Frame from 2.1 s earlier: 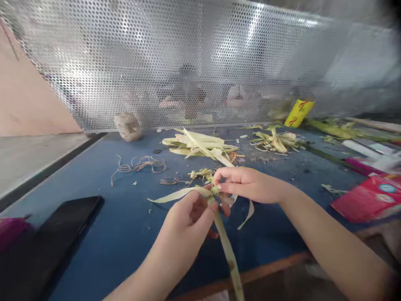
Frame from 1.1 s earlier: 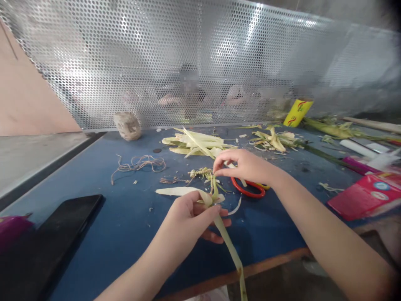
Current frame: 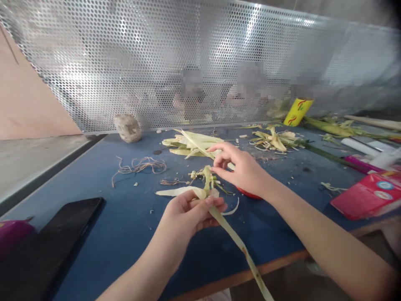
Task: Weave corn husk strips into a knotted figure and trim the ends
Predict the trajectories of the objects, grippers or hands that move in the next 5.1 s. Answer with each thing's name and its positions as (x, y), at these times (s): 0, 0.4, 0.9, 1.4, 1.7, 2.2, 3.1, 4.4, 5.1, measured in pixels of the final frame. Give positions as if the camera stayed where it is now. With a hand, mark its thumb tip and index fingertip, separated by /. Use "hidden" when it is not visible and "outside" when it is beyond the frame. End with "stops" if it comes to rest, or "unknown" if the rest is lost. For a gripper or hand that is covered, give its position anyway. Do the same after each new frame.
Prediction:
woven corn husk strips: (207, 195) (201, 191) (205, 191) (204, 189) (205, 190) (209, 196) (218, 207) (218, 213) (211, 208)
left hand: (219, 196)/(216, 197) (211, 189)/(211, 190) (212, 192)/(210, 188) (215, 190)/(210, 186) (213, 192)/(208, 189) (218, 199)/(209, 191) (223, 212)/(221, 206) (226, 215)/(225, 210) (227, 218)/(228, 216)
right hand: (215, 170)/(207, 155) (226, 202)/(208, 209) (214, 187)/(214, 190) (213, 181)/(214, 183) (213, 190)/(211, 189) (234, 212)/(223, 222) (222, 154)/(211, 167) (231, 208)/(226, 216) (204, 207)/(200, 201)

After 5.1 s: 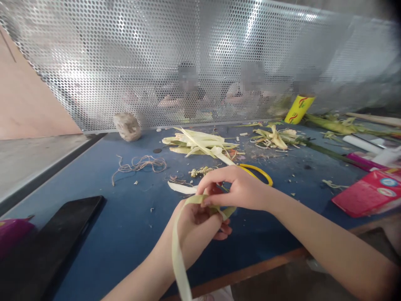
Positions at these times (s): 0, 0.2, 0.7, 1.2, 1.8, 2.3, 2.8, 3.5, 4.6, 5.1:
woven corn husk strips: (212, 206) (212, 204) (216, 204) (217, 206) (217, 211) (211, 207) (211, 205) (203, 197) (206, 198) (206, 200)
left hand: (228, 216)/(229, 214) (222, 198)/(230, 207) (221, 196)/(228, 203) (225, 202)/(231, 225) (222, 207)/(232, 215) (219, 203)/(227, 211) (218, 200)/(226, 210) (217, 206)/(222, 217) (216, 194)/(216, 207) (206, 193)/(215, 198)
right hand: (204, 205)/(200, 199) (206, 204)/(203, 194) (212, 176)/(211, 191) (203, 180)/(207, 192) (201, 170)/(190, 158) (215, 207)/(219, 210) (221, 208)/(220, 211) (218, 212)/(217, 223) (219, 226)/(218, 227) (223, 227)/(219, 219)

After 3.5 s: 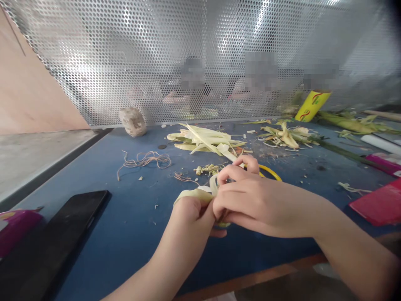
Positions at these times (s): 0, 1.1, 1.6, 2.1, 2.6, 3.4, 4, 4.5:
woven corn husk strips: (210, 196) (214, 198) (213, 199) (213, 198) (208, 185) (210, 192) (212, 191) (216, 197)
left hand: (225, 207)/(231, 219) (225, 194)/(225, 208) (214, 192)/(223, 197) (210, 186)/(216, 187) (201, 178)/(211, 181) (218, 181)/(219, 184) (225, 193)/(226, 188) (223, 188)/(228, 193)
right hand: (227, 213)/(226, 225) (228, 229)/(227, 230) (234, 231)/(228, 221) (257, 286)/(272, 300) (255, 283)/(266, 285) (218, 168)/(228, 186) (214, 176)/(221, 188) (212, 173)/(215, 176)

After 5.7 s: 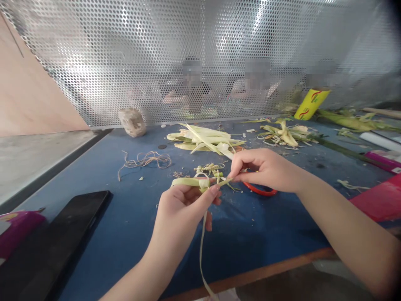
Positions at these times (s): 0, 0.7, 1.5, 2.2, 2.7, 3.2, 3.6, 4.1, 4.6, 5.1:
woven corn husk strips: (205, 184) (216, 183) (220, 180) (220, 173) (213, 183) (218, 179) (222, 177) (219, 196) (216, 187) (215, 188)
left hand: (221, 187)/(218, 187) (228, 193)/(205, 167) (223, 190)/(202, 171) (231, 199)/(200, 171) (211, 179)/(219, 189) (206, 173)/(218, 189) (234, 201)/(221, 178) (222, 185)/(234, 195) (229, 189)/(224, 186) (230, 190)/(222, 191)
right hand: (232, 181)/(233, 182) (220, 195)/(205, 181) (218, 193)/(212, 189) (218, 179)/(218, 181) (213, 188)/(221, 194) (217, 176)/(221, 187) (216, 185)/(215, 183) (220, 177)/(213, 197) (229, 191)/(217, 172) (229, 191)/(229, 174)

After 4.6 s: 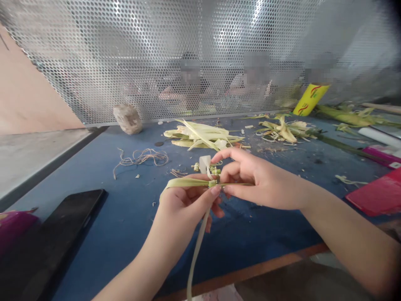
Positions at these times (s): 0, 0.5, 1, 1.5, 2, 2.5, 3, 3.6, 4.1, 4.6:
woven corn husk strips: (212, 184) (210, 185) (207, 187) (207, 177) (212, 180) (212, 185) (210, 183) (206, 181) (209, 181) (211, 186)
left hand: (225, 187)/(219, 183) (226, 187)/(218, 189) (226, 186)/(215, 186) (220, 180)/(218, 178) (221, 182)/(222, 181) (220, 184)/(224, 186) (222, 186)/(217, 180) (215, 185)/(211, 178) (219, 185)/(211, 179) (223, 189)/(216, 184)
right hand: (225, 188)/(213, 169) (225, 189)/(225, 170) (227, 187)/(229, 190) (228, 173)/(223, 172) (216, 168)/(211, 182) (208, 175)/(207, 173) (220, 164)/(215, 164) (220, 174)/(217, 178) (215, 176)/(224, 187) (232, 204)/(221, 194)

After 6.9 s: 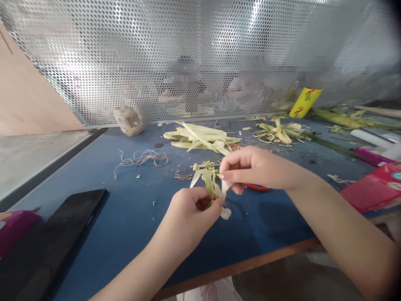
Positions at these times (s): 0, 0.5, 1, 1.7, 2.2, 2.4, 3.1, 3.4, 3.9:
woven corn husk strips: (216, 192) (221, 199) (220, 197) (219, 198) (218, 203) (209, 194) (213, 199) (212, 200) (214, 196)
left hand: (225, 200)/(221, 216) (226, 198)/(236, 212) (224, 194)/(217, 219) (223, 191)/(216, 217) (217, 194)/(218, 215) (211, 201)/(212, 218) (211, 194)/(209, 214) (209, 196)/(213, 210) (211, 189)/(209, 212)
right hand: (221, 180)/(228, 187) (219, 150)/(205, 189) (215, 145)/(217, 169) (243, 143)/(232, 181) (213, 195)/(226, 198) (213, 206)/(225, 210) (212, 213)/(210, 197) (214, 195)/(206, 199) (213, 181)/(205, 162)

